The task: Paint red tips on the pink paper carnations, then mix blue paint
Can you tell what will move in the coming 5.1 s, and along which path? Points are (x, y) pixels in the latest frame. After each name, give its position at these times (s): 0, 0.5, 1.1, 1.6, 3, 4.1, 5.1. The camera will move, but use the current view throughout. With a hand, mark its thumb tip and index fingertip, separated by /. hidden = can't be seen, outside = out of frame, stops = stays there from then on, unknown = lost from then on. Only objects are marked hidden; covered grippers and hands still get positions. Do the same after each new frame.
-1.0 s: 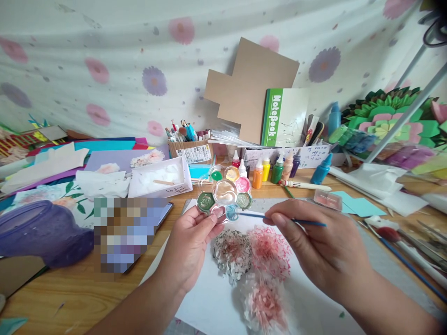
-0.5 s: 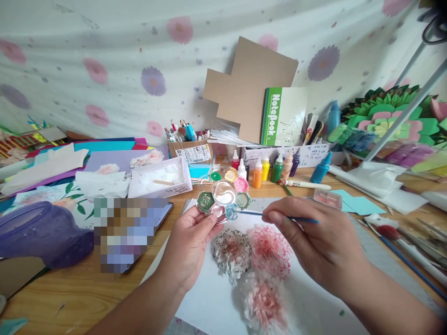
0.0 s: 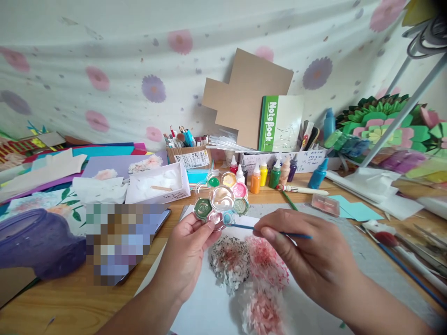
thin blue paintbrush: (270, 231) (270, 223) (270, 223) (285, 211) (276, 216) (271, 230) (271, 221)
right hand: (266, 224)/(260, 233) (266, 222)/(260, 232) (266, 220)/(260, 231) (282, 204)/(276, 226) (267, 217)/(266, 228) (268, 224)/(261, 230) (266, 220)/(261, 228)

